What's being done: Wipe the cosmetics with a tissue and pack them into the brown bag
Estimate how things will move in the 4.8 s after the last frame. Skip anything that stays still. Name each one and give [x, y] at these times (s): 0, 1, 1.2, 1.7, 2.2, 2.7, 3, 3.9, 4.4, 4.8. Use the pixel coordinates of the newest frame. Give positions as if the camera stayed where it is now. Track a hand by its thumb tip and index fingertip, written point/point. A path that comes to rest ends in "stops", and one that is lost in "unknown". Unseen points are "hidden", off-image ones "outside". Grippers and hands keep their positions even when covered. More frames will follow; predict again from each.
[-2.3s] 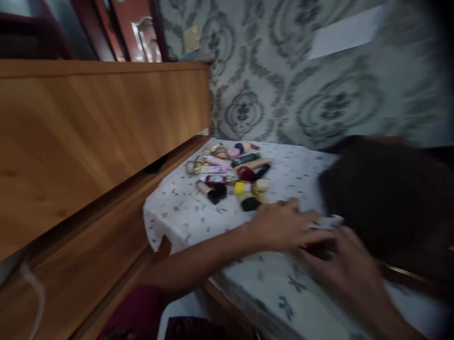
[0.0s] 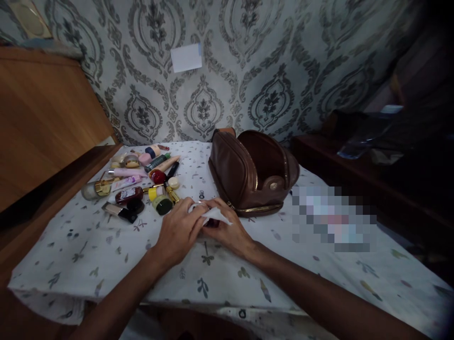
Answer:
red jar with rose-gold lid: [211, 221] [203, 217] [204, 218] [203, 217] [199, 221] [192, 228] [193, 232] [196, 221] [194, 223] [195, 225]
white tissue: [213, 214] [190, 218] [191, 218] [186, 221] [179, 219] [173, 219] [174, 215] [199, 238] [184, 240] [175, 230]
left hand: [202, 213]/[206, 211] [183, 217]/[195, 203] [187, 227]/[194, 203] [187, 225]/[187, 228] [182, 220]/[188, 217] [176, 216]/[180, 212] [179, 212]/[183, 211] [187, 242]/[196, 243] [175, 241]/[180, 245] [169, 231]/[173, 232]
right hand: [200, 225]/[197, 207] [195, 229]/[197, 203] [197, 232]/[196, 201] [196, 232]/[195, 207] [193, 239]/[190, 207] [194, 244]/[188, 200] [193, 247]/[188, 206] [192, 243]/[191, 200] [193, 241]/[186, 213] [193, 241]/[188, 214]

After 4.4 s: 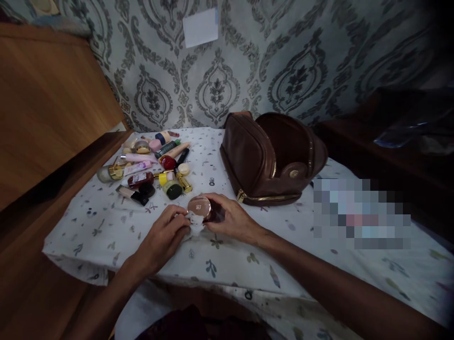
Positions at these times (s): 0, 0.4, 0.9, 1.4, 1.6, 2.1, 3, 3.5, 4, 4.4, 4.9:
red jar with rose-gold lid: [204, 209] [206, 211] [205, 210] [206, 209] [208, 211] [205, 211] [210, 205] [205, 194] [206, 204] [209, 201] [217, 193]
white tissue: [194, 224] [185, 214] [186, 211] [188, 219] [189, 214] [190, 206] [195, 205] [208, 207] [188, 208] [191, 208] [201, 203]
left hand: [185, 224]/[190, 228] [179, 214]/[183, 216] [188, 221]/[193, 205] [187, 218]/[193, 213] [188, 210]/[195, 208] [193, 198]/[194, 205] [194, 202]/[203, 193] [197, 216]/[211, 206] [188, 200]/[194, 194] [191, 200]/[194, 194] [196, 200]/[204, 191]
right hand: [203, 225]/[197, 198] [203, 225]/[198, 199] [200, 225]/[198, 199] [201, 223]/[199, 199] [200, 224]/[200, 203] [204, 214]/[210, 207] [212, 199]/[204, 188] [213, 198]/[209, 190] [213, 199]/[205, 192] [217, 196]/[211, 191] [224, 178]/[213, 196]

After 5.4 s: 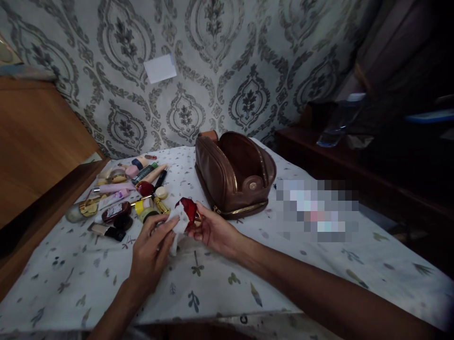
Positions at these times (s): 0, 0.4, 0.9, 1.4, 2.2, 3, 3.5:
red jar with rose-gold lid: [189, 212] [185, 207] [190, 210] [189, 209] [189, 219] [179, 234] [177, 229]
white tissue: [178, 224] [189, 221] [177, 221] [183, 224] [169, 230] [179, 216] [176, 214]
left hand: [170, 229]/[180, 218] [175, 230]/[188, 219] [168, 227]/[178, 214] [172, 234]/[187, 225] [163, 221]/[167, 217] [189, 253]/[183, 211] [187, 239]/[177, 211]
right hand: [193, 199]/[185, 217] [192, 208]/[193, 214] [193, 201]/[182, 216] [196, 200]/[191, 215] [194, 201]/[189, 227] [176, 232]/[183, 224] [179, 232]/[181, 218]

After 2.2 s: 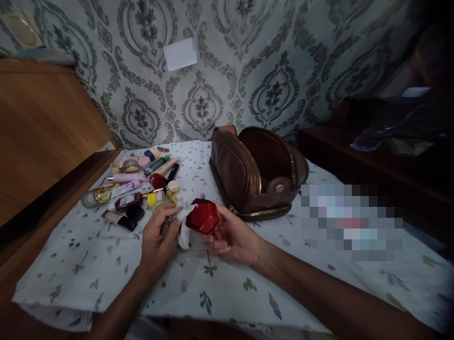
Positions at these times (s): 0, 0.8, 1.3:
red jar with rose-gold lid: [204, 217] [194, 232] [192, 227]
white tissue: [184, 228] [195, 213] [191, 210]
left hand: [178, 218]/[182, 213] [205, 254]/[198, 209] [202, 238]/[192, 208]
right hand: [211, 199]/[205, 226] [193, 231]/[198, 222] [196, 232]/[196, 216]

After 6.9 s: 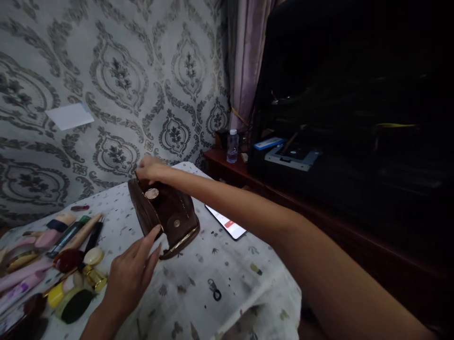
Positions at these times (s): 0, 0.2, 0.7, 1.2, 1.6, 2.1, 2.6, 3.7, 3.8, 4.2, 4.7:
white tissue: [160, 243] [144, 257] [86, 285] [18, 318] [45, 265] hidden hidden [103, 293] [105, 287] [97, 277] [100, 288]
frosted jar with gold lid: [20, 257] [20, 257] [20, 257] [20, 257] [20, 257] hidden hidden [153, 253] [153, 254] [158, 253] [154, 271]
left hand: [157, 250]/[160, 230] [137, 271]/[144, 249] [91, 307]/[106, 299] [7, 315]/[29, 301] [52, 258]/[53, 254] [35, 253]/[37, 248] [39, 241]/[24, 243] [102, 264]/[116, 267] [100, 267]/[116, 266] [101, 276]/[102, 268] [106, 280]/[114, 278]

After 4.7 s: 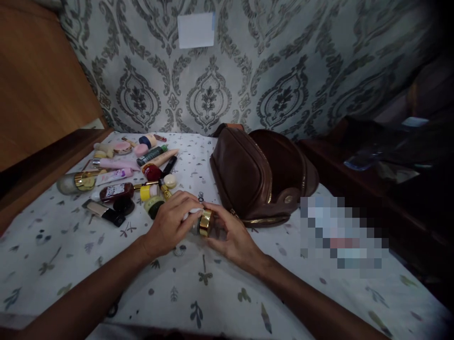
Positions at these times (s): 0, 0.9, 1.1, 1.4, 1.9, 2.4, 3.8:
white tissue: [192, 212] [190, 209] [197, 210] [194, 209] [174, 232] [183, 233] [202, 215]
frosted jar with gold lid: [202, 223] [194, 227] [196, 228] [192, 231] [195, 227] [204, 213] [209, 225]
left hand: [200, 209]/[205, 212] [195, 202]/[191, 215] [197, 204]/[193, 218] [196, 202]/[190, 219] [190, 192]/[197, 215] [195, 216]/[205, 221] [211, 244]/[212, 198]
right hand: [205, 236]/[202, 204] [197, 245]/[197, 207] [194, 244]/[203, 208] [197, 247]/[199, 216] [204, 247]/[204, 212] [208, 231]/[215, 202] [207, 228]/[209, 208]

